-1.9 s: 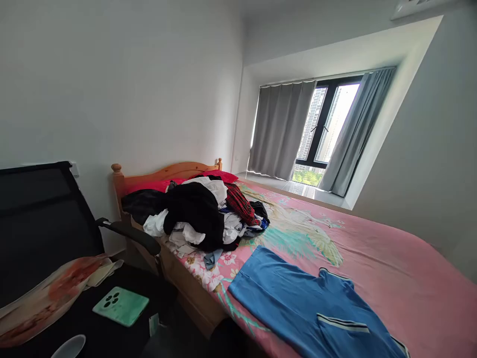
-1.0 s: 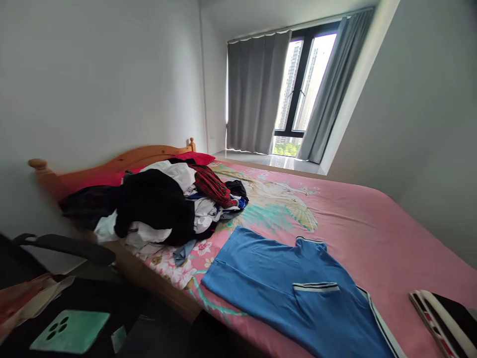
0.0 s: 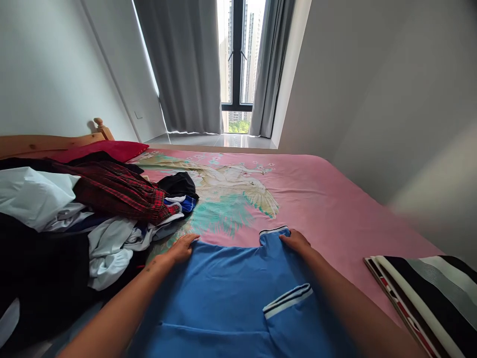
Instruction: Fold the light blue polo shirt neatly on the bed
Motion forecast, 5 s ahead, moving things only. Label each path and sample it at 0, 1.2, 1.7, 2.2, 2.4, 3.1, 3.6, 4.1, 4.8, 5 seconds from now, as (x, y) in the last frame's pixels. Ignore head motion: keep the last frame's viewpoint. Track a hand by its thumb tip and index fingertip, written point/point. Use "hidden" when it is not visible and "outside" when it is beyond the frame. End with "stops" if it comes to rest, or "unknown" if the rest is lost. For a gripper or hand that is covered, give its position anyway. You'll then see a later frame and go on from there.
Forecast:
light blue polo shirt: (235, 303) (239, 316) (247, 338) (255, 342) (258, 337) (255, 344) (247, 331) (247, 331) (256, 347) (255, 342)
left hand: (190, 248)/(199, 238) (193, 250)/(193, 247) (163, 296)/(174, 292) (157, 310)/(172, 302) (166, 315)/(176, 296) (218, 339)/(224, 306) outside/(304, 348) outside/(342, 351) (333, 326)/(329, 339) (329, 317)/(322, 326)
right hand: (282, 234)/(285, 234) (284, 237)/(285, 237) (327, 315)/(326, 301) outside/(333, 343) outside/(324, 340) outside/(296, 335) (342, 311)/(333, 302) (339, 332)/(345, 337) outside/(318, 346) (308, 324)/(295, 302)

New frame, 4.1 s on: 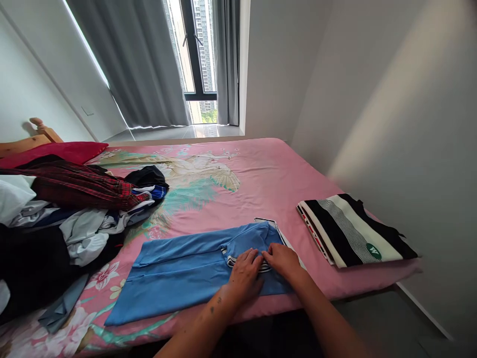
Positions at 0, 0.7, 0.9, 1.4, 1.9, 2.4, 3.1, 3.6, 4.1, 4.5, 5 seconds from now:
light blue polo shirt: (209, 268) (211, 270) (210, 267) (207, 268) (207, 272) (218, 277) (216, 278) (225, 276) (230, 271) (234, 267) (262, 261)
left hand: (260, 278)/(264, 259) (252, 242)/(252, 251) (247, 236)/(246, 244) (265, 267)/(268, 257) (240, 253)/(240, 240) (187, 266)/(181, 251) (141, 268)/(136, 280) (145, 264)/(137, 280) unknown
right hand: (265, 250)/(270, 254) (256, 262)/(249, 259) (245, 251)/(239, 241) (262, 242)/(258, 228) (251, 236)/(248, 229) (243, 254)/(244, 238) (245, 252)/(246, 237) unknown

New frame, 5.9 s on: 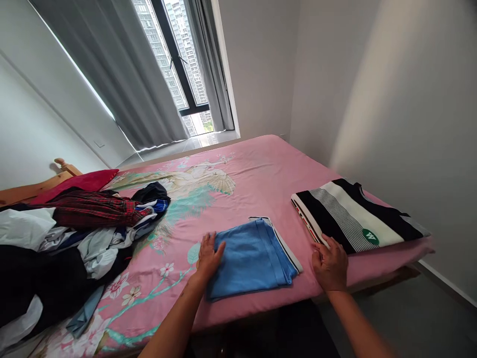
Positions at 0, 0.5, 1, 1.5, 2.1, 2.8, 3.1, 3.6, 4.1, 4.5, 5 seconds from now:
light blue polo shirt: (250, 259) (248, 262) (244, 265) (227, 250) (211, 260) (213, 283) (217, 279) (213, 282) stops
left hand: (223, 245)/(216, 235) (211, 287)/(209, 294) (213, 296)/(208, 302) (190, 263)/(193, 260) (185, 300)/(196, 286) (189, 308)/(198, 294) (205, 274)/(209, 264) (206, 275)/(210, 269) (206, 271)/(209, 271) (206, 272)/(211, 271) (205, 273)/(209, 275)
right hand: (317, 250)/(313, 245) (290, 237)/(289, 228) (217, 246)/(213, 240) (216, 212)/(213, 213) (247, 268)/(239, 268) (239, 266)/(238, 267) (221, 254)/(220, 252) (208, 265)/(215, 259) (213, 264)/(218, 266) (222, 274)/(222, 258) (205, 268)/(216, 266)

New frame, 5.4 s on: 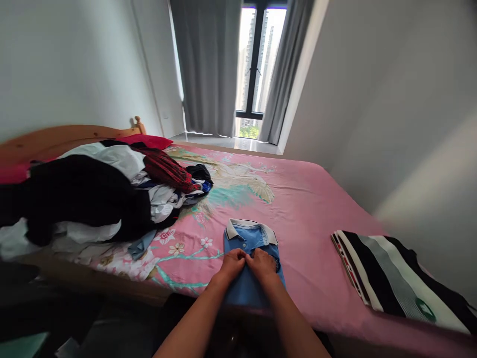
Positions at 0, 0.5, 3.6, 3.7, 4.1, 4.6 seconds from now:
left hand: (243, 259)/(248, 258) (246, 267)/(249, 262) (240, 253)/(242, 252) (241, 250)/(243, 249) (244, 244)/(245, 241) (242, 246)/(243, 244)
right hand: (249, 254)/(254, 257) (247, 264)/(256, 266) unknown

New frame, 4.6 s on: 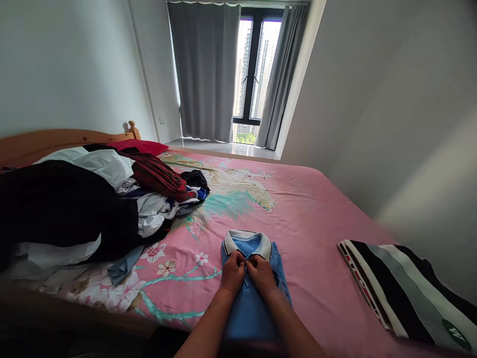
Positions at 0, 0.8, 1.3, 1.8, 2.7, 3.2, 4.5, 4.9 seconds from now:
left hand: (242, 263)/(244, 261) (243, 260)/(241, 258) (244, 260)/(241, 252) (243, 260)/(241, 252) (244, 261)/(245, 251) (244, 248)/(246, 244) (244, 249)/(244, 247) (242, 248)/(243, 250)
right hand: (250, 260)/(249, 265) (249, 263)/(247, 263) (249, 264)/(248, 264) (249, 264)/(247, 264) (252, 250)/(252, 258) (255, 252)/(254, 254) (251, 246)/(247, 249) (249, 247)/(246, 251)

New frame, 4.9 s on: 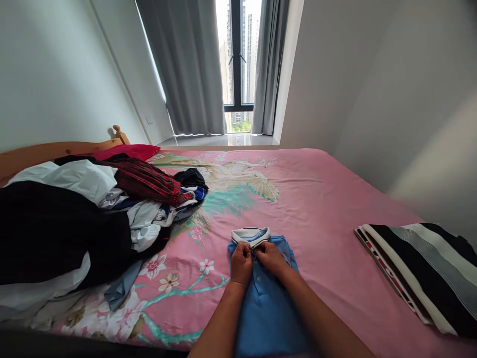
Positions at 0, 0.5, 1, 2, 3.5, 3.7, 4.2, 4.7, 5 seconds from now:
left hand: (249, 250)/(250, 253) (251, 251)/(249, 247) (251, 249)/(247, 245) (249, 253)/(251, 243) (254, 248)/(248, 245) (252, 250)/(248, 246) (251, 249)/(250, 247) (233, 243)/(233, 237) (234, 244)/(234, 236)
right hand: (255, 248)/(253, 252) (256, 249)/(253, 248) (256, 251)/(253, 249) (256, 251)/(255, 251) (259, 251)/(256, 249) (258, 249)/(255, 250) (255, 243)/(256, 249) (272, 241)/(273, 243) (271, 225)/(276, 225)

